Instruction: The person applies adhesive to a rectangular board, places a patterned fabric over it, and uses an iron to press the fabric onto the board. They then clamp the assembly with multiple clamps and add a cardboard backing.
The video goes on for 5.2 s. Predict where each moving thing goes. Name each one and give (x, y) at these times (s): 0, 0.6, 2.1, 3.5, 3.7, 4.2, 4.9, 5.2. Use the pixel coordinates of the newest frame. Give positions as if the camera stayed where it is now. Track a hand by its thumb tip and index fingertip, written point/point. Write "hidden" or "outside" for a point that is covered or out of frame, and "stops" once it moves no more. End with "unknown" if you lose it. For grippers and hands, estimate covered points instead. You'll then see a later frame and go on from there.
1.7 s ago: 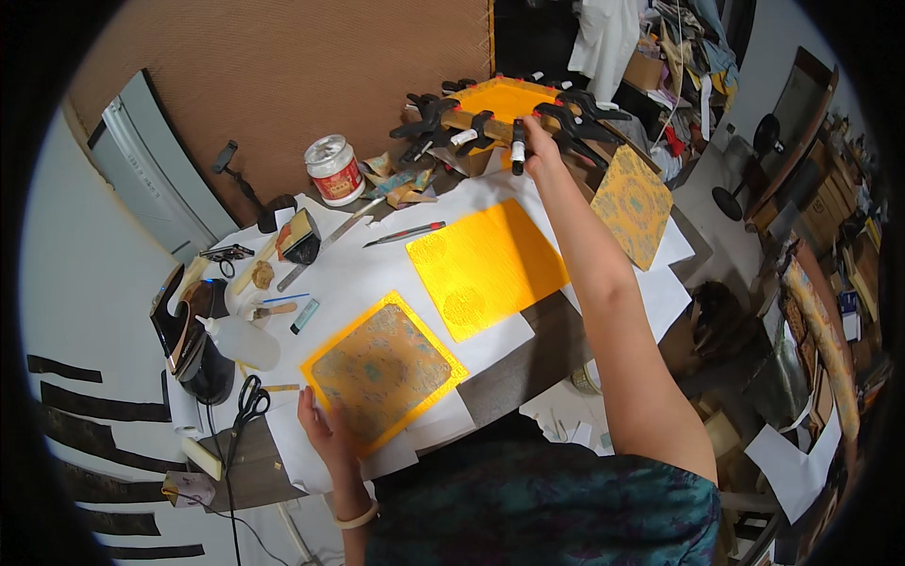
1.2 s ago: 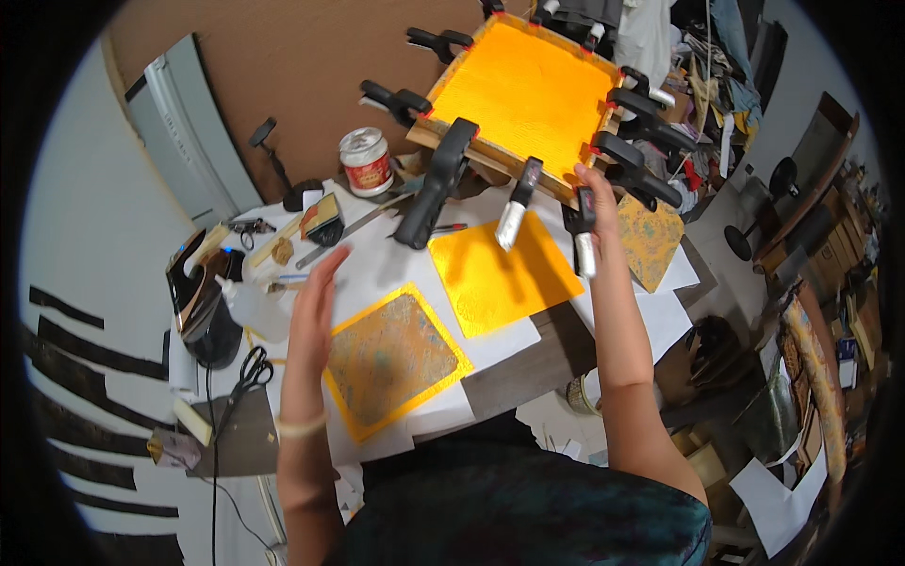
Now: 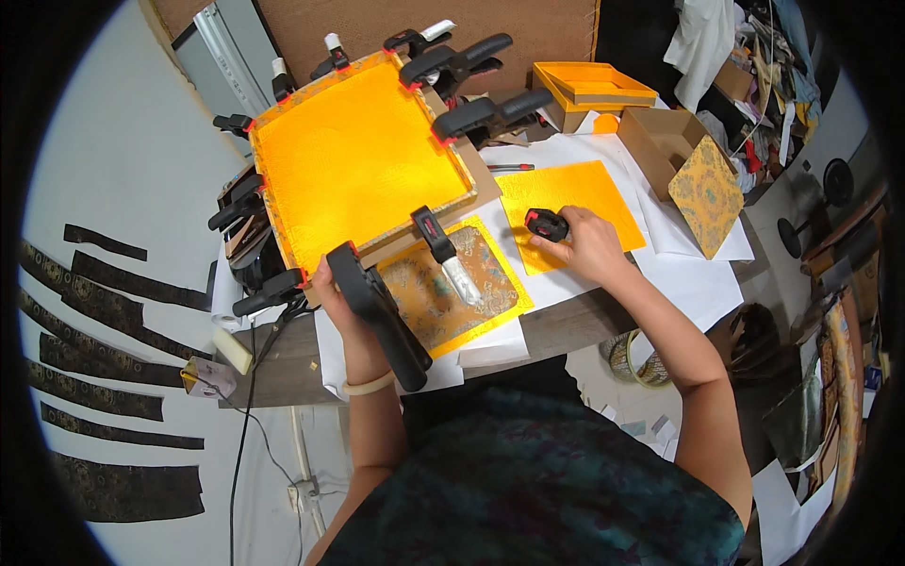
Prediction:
yellow fabric-lined box tray: (361, 163) (358, 171) (368, 248) (329, 249) (341, 242) (362, 271) (385, 162) (378, 170)
large brown cardboard sheet: (478, 184) (480, 178) (472, 279) (381, 285) (424, 272) (470, 291) (387, 276) (378, 274)
large black spring clamp: (375, 311) (404, 304) (324, 406) (270, 409) (280, 402) (293, 423) (223, 142) (263, 132)
small black clamp with white-taped handle: (441, 248) (456, 226) (538, 256) stops
large black spring clamp: (488, 116) (483, 118) (596, 220) stops
large black spring clamp: (452, 64) (447, 69) (519, 169) (598, 213) (598, 213) hidden hidden hidden
black clamp with white-taped handle: (420, 38) (407, 43) (489, 121) (445, 72) (474, 103) hidden hidden hidden
black clamp with white-taped handle: (335, 54) (326, 52) (399, 105) (355, 86) (380, 81) (424, 107) (553, 184) (494, 208)
black clamp with white-taped handle: (281, 79) (267, 80) (345, 113) hidden (335, 97) (353, 100) (550, 104) (520, 124)
black spring clamp with red tips: (233, 125) (214, 126) (287, 141) hidden (296, 125) (288, 117) (526, 40) (516, 64)
black spring clamp with red tips: (238, 202) (229, 212) (256, 248) hidden hidden (240, 224) (396, 32) (412, 50)
black spring clamp with red tips: (271, 293) (283, 307) (253, 338) hidden hidden (223, 334) (287, 49) (326, 63)
left hand: (325, 257)/(344, 251) (335, 261)/(364, 241) (343, 340)/(324, 340) (245, 350)/(274, 310) (247, 344)/(271, 302) (252, 360)/(279, 326) (370, 285)/(371, 229) (344, 227)/(345, 203)
right hand: (533, 244)/(561, 223) (434, 249)/(471, 277) (582, 181)/(553, 149) (397, 212)/(458, 148) (420, 185)/(499, 146) (537, 183)/(559, 160) (485, 230)/(478, 204) (543, 228)/(521, 215)

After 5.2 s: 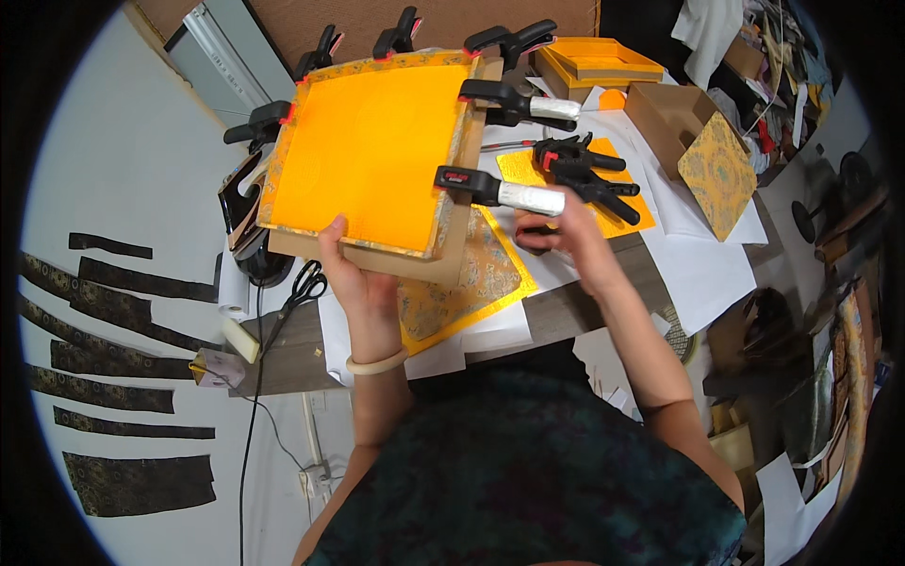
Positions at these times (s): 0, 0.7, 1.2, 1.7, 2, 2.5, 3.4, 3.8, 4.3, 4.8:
yellow fabric-lined box tray: (371, 156) (352, 167) (358, 181) (350, 197) (361, 204) (377, 224) (403, 256) (411, 259) (422, 265) (433, 275)
large brown cardboard sheet: (375, 260) (332, 269) (313, 276) (406, 300) (416, 315) (408, 344) (300, 272) (307, 267) (316, 261) (329, 269)
large black spring clamp: (259, 125) (217, 100) (228, 105) (228, 115) (237, 108) (283, 107) (350, 119) (368, 128) (393, 126) (473, 81)
black clamp with white-taped handle: (492, 190) (546, 204) hidden hidden hidden hidden hidden hidden hidden hidden
black clamp with white-taped handle: (513, 102) (502, 152) (507, 172) (607, 293) stops
black spring clamp with red tips: (509, 40) (511, 84) (528, 107) (522, 129) (524, 159) hidden hidden hidden hidden hidden
black spring clamp with red tips: (399, 33) (401, 37) (418, 48) (408, 64) (433, 75) (464, 120) (604, 250) stops
black spring clamp with red tips: (318, 51) (300, 29) (313, 34) (312, 45) (330, 40) (378, 66) (452, 120) (460, 131) hidden hidden
left hand: (338, 215)/(340, 190) (325, 238)/(321, 212) (330, 257)/(323, 224) (310, 273)/(310, 240) (311, 284)/(311, 247) (321, 291)/(325, 256) (346, 308)/(344, 276) (351, 309)/(348, 275) (360, 309)/(356, 274) (371, 317)/(368, 281)
right hand: (542, 210)/(521, 196) (532, 236)/(560, 188) (484, 204)/(538, 198) (553, 168)/(556, 95) (526, 181)/(551, 168) (547, 161)/(538, 96) (487, 130)/(474, 93) (482, 146)/(488, 135) (399, 102)/(424, 103) (425, 39)/(442, 54)

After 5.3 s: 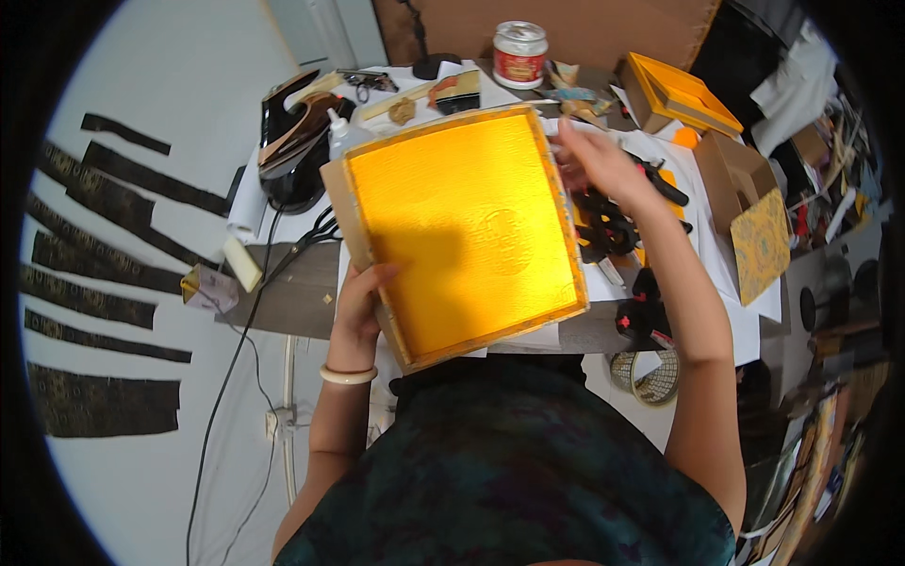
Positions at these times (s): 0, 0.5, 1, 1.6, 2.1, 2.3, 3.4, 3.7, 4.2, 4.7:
yellow fabric-lined box tray: (464, 233) (665, 219) (787, 300) (699, 233) (438, 175) (331, 186) (271, 293) (267, 332) (270, 336) (375, 302)
large brown cardboard sheet: (346, 219) (469, 176) (677, 73) (667, 135) stops
patterned fabric panel with yellow border: (492, 267) (492, 267) (492, 267) (492, 267) (492, 267) (492, 267) (495, 240) (500, 261) (510, 303) (539, 84)
left hand: (391, 268)/(392, 234) (410, 146)/(438, 145) (661, 64)/(670, 66) (646, 170)/(653, 161) (382, 187)/(380, 145) (275, 226)/(276, 187) (234, 371)/(226, 346) (248, 413)/(229, 391) (250, 409)/(242, 389) (328, 354)/(327, 333)
right hand: (548, 130)/(552, 141) (727, 212)/(714, 206) (747, 267)/(729, 236) (686, 226)/(618, 235) (440, 295)/(404, 241) (588, 221)/(588, 210) (468, 210)/(473, 181) (463, 240)/(462, 203) (446, 262)/(456, 253) (605, 23)/(593, 24)

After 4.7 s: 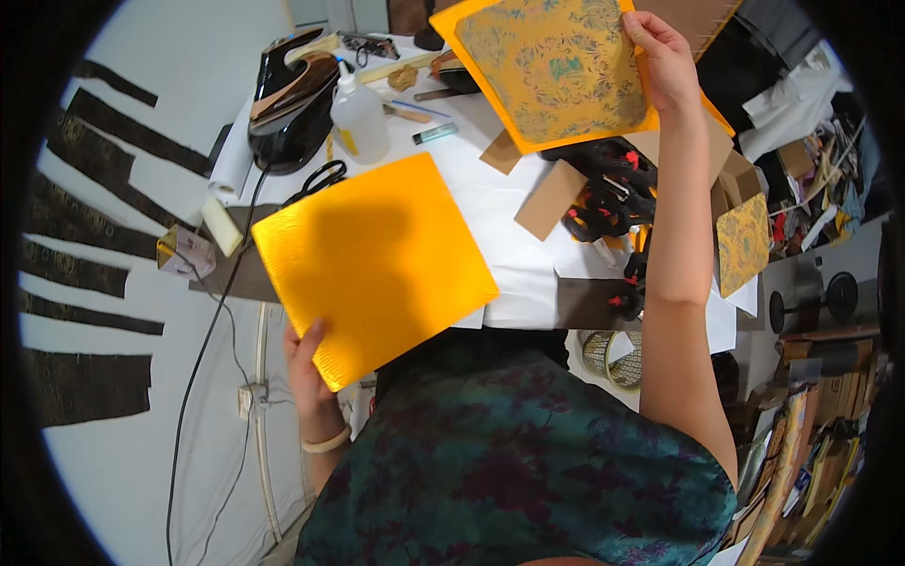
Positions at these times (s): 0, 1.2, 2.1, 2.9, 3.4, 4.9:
yellow fabric-lined box tray: (375, 266) (370, 228) stops
large brown cardboard sheet: (711, 146) (660, 124) (480, 232) (496, 218) (595, 123) (371, 259)
patterned fabric panel with yellow border: (552, 68) (459, 226) (407, 257) hidden hidden (473, 215)
left hand: (317, 323)/(316, 300) (390, 241)/(407, 226) (409, 237)/(431, 226) (434, 263)/(419, 222) (388, 209)/(353, 151) (423, 281)/(418, 260)
right hand: (630, 22)/(618, 21) (721, 136)/(725, 143) (563, 275)/(555, 262) (550, 218)/(558, 184) (583, 215)/(608, 168) (573, 219)/(590, 175)

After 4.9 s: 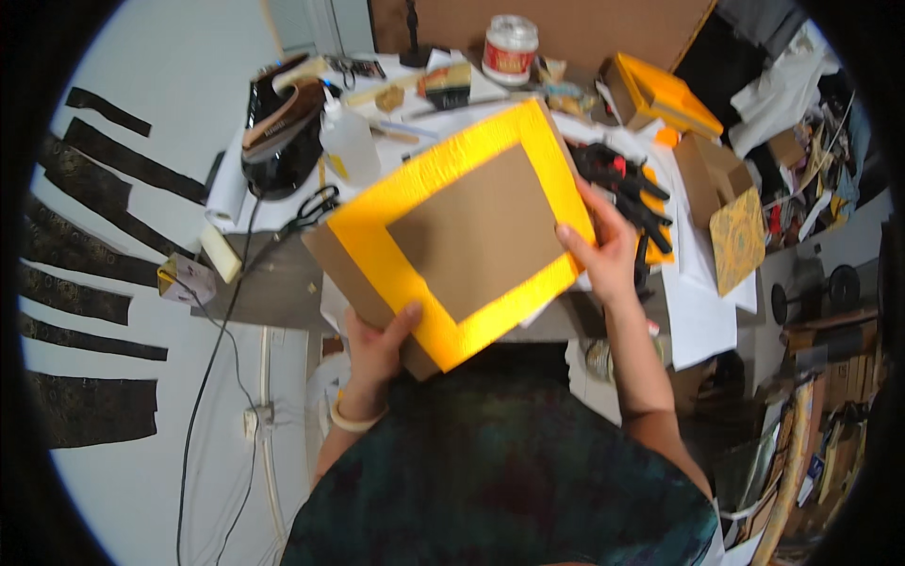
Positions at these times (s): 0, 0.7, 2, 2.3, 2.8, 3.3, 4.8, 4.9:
large brown cardboard sheet: (353, 290) (336, 297) (349, 285) (353, 290) (332, 280) (369, 304) (301, 251) (296, 252)
patterned fabric panel with yellow border: (460, 233) (437, 237) (447, 213) (447, 214) (399, 189) (406, 172) (406, 190) (402, 189)
small black clamp with white-taped handle: (572, 234) (572, 234) (572, 234) (572, 234) (572, 234) (567, 257) (389, 346) (380, 345)
black clamp with white-taped handle: (630, 306) (630, 306) (593, 237) (580, 225) (541, 160) (520, 82) (545, 243) (538, 249)
left hand: (413, 304)/(406, 283) (375, 295)/(364, 264) (389, 278)/(378, 248) (393, 281)/(380, 253) (356, 256)/(356, 235) (347, 245)/(372, 219) (336, 256)/(328, 226) (327, 260)/(319, 228)
right hand: (557, 230)/(571, 184) (617, 175)/(614, 158) (577, 260)/(598, 264) (564, 253)/(589, 246) (583, 267)/(605, 249) (581, 278)/(595, 272) (591, 285)/(593, 253) (595, 279)/(595, 249)

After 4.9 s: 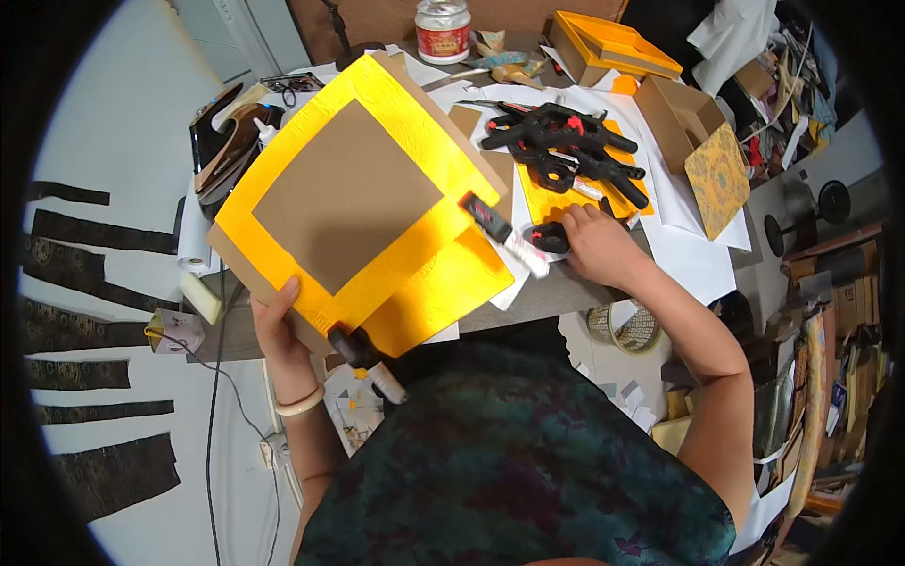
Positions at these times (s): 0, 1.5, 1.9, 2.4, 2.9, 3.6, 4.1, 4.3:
large brown cardboard sheet: (262, 283) (229, 260) (207, 260) (225, 98) (363, 259) (352, 245) (337, 258) (341, 264)
patterned fabric panel with yellow border: (351, 198) (373, 251) (338, 236) (371, 168) (423, 132) (413, 135) (381, 132) (378, 140)
small black clamp with white-taped handle: (362, 357) (322, 387) (296, 385) (199, 241) outside hidden hidden hidden
black clamp with white-taped handle: hidden (619, 241) (619, 241) (619, 241) (619, 241) (593, 234) (485, 255) (481, 259)
black clamp with white-taped handle: (499, 231) (482, 339) (457, 327) (371, 333) (253, 180) (266, 170) (217, 206) (219, 214)
black spring clamp with red tips: (552, 236) (535, 74) (546, 211) (546, 223) stops
left hand: (291, 284)/(280, 254) (288, 310)/(269, 259) (254, 300)/(240, 252) (195, 150)/(173, 82) (392, 227)/(381, 190) (385, 210)/(377, 181) (398, 219)/(371, 196) (391, 224)/(359, 200)
right hand: (572, 248)/(567, 216) (537, 95)/(532, 46) (552, 208)/(550, 159) (455, 113)/(426, 93) (511, 194)/(495, 176) (602, 251)/(596, 223) (488, 272)/(504, 256) (484, 286)/(492, 253)

